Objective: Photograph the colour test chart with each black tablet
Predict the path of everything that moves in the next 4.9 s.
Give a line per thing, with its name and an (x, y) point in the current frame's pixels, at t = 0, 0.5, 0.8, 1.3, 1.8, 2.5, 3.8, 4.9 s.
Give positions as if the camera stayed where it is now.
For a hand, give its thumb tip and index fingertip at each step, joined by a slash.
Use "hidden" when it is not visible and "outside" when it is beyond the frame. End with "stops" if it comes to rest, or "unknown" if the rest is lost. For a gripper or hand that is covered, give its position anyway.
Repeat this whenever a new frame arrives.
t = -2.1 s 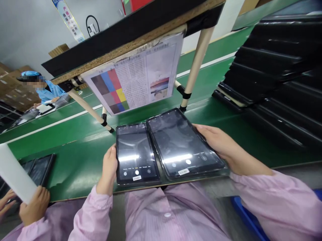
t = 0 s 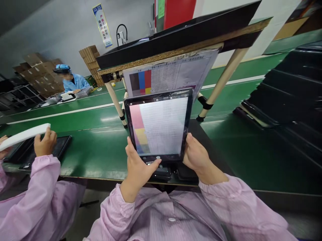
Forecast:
black tablet: (159, 127) (160, 127) (160, 126) (172, 139) (202, 144) (206, 149) stops
black tablet: (162, 171) (162, 171) (162, 171) (162, 171) (162, 171) (153, 149) hidden (146, 146)
left hand: (156, 157)/(126, 137) (157, 155)/(127, 138) (159, 157)/(127, 138) (136, 146)/(132, 136) (161, 148)/(155, 137) (149, 170)/(138, 143) unknown
right hand: (186, 132)/(172, 133) (188, 133)/(175, 134) (189, 133)/(175, 135) (208, 144)/(201, 114) (233, 127)/(218, 104) (245, 130)/(230, 122) (181, 162)/(179, 147) (157, 145)/(160, 141)

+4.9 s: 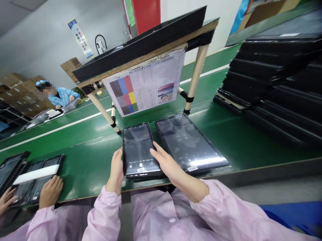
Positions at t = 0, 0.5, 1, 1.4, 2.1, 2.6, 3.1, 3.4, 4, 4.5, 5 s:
black tablet: (141, 150) (140, 149) (143, 130) (151, 128) (149, 130) (148, 150) (143, 151) stops
left hand: (122, 149)/(124, 148) (120, 147)/(125, 145) (148, 158)/(118, 138) (156, 159)/(120, 142) (141, 159)/(120, 144) (119, 154)/(119, 143) (122, 147)/(122, 142) (123, 145)/(125, 142) (137, 152)/(138, 146) (144, 154)/(145, 148) (149, 152)/(151, 146)
right hand: (149, 148)/(153, 142) (155, 142)/(154, 137) (176, 132)/(165, 127) (176, 132)/(164, 135) (174, 135)/(163, 137) (173, 133)/(163, 106) (205, 120)/(193, 102) (193, 136)/(181, 136) (201, 133)/(188, 132) (205, 134)/(194, 138) (218, 134)/(204, 133)

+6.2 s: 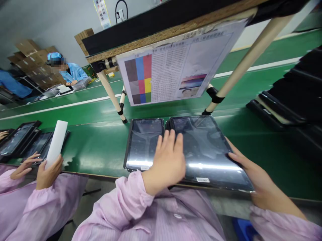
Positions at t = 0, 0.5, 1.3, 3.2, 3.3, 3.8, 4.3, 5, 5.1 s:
black tablet: (206, 151) (200, 149) (200, 148) (210, 132) (210, 132) (210, 132) hidden hidden hidden
black tablet: (53, 147) (53, 147) (53, 147) (100, 140) (99, 140) hidden hidden (210, 146) (214, 147)
black tablet: (36, 149) (36, 149) (36, 149) hidden hidden (89, 142) (148, 146) (140, 145) (140, 145)
left hand: (180, 155)/(177, 135) (166, 148)/(164, 132) (143, 148)/(133, 130) unknown
right hand: (225, 148)/(219, 136) (218, 146)/(215, 133) (220, 150)/(219, 135) (104, 129)/(104, 134) (102, 129)/(103, 133) unknown

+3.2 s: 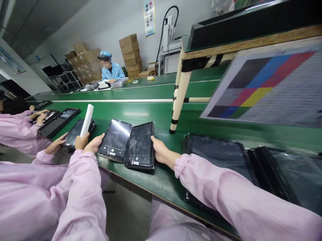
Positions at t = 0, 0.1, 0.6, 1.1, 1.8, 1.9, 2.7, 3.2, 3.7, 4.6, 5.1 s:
black tablet: hidden hidden (141, 147) (222, 178) (195, 168) stops

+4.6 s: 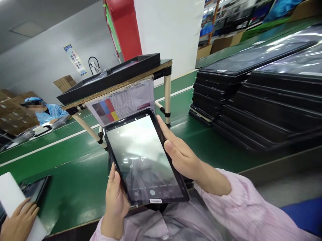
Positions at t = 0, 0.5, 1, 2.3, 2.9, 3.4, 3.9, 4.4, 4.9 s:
black tablet: (143, 159) (162, 151) (165, 155) (157, 162) stops
black tablet: (124, 169) (124, 169) (124, 169) (121, 166) (68, 169) (78, 170) (131, 146) stops
left hand: (126, 167)/(123, 159) (102, 169)/(104, 158) (160, 166)/(148, 155) (92, 175)/(96, 169) (26, 209)/(33, 193) (41, 204)/(47, 191) (101, 177)/(104, 163) (132, 182)/(96, 166) (135, 179)/(96, 167)
right hand: (163, 142)/(157, 118) (180, 121)/(168, 122) (181, 124)/(174, 125) (140, 186)/(144, 162) (140, 189)/(122, 183) (137, 191)/(120, 184) (150, 157)/(148, 136) (146, 148)/(139, 149) (145, 150)/(139, 153)

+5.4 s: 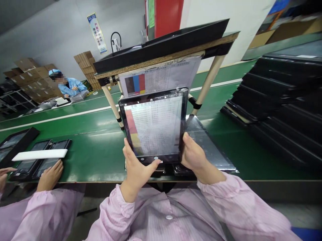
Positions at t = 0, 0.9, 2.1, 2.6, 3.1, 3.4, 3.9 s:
black tablet: (154, 127) (155, 141) (150, 144) stops
left hand: (157, 158)/(124, 138) (130, 151)/(126, 141) (137, 144)/(140, 138) (145, 148)/(150, 144) (153, 145)/(154, 139) (151, 159)/(149, 142) (144, 176)/(150, 153)
right hand: (182, 132)/(167, 134) (179, 127)/(176, 106) (214, 138)/(198, 130) (216, 137)/(202, 139) (231, 141)/(212, 134) (228, 141)/(212, 136) (197, 176)/(190, 143)

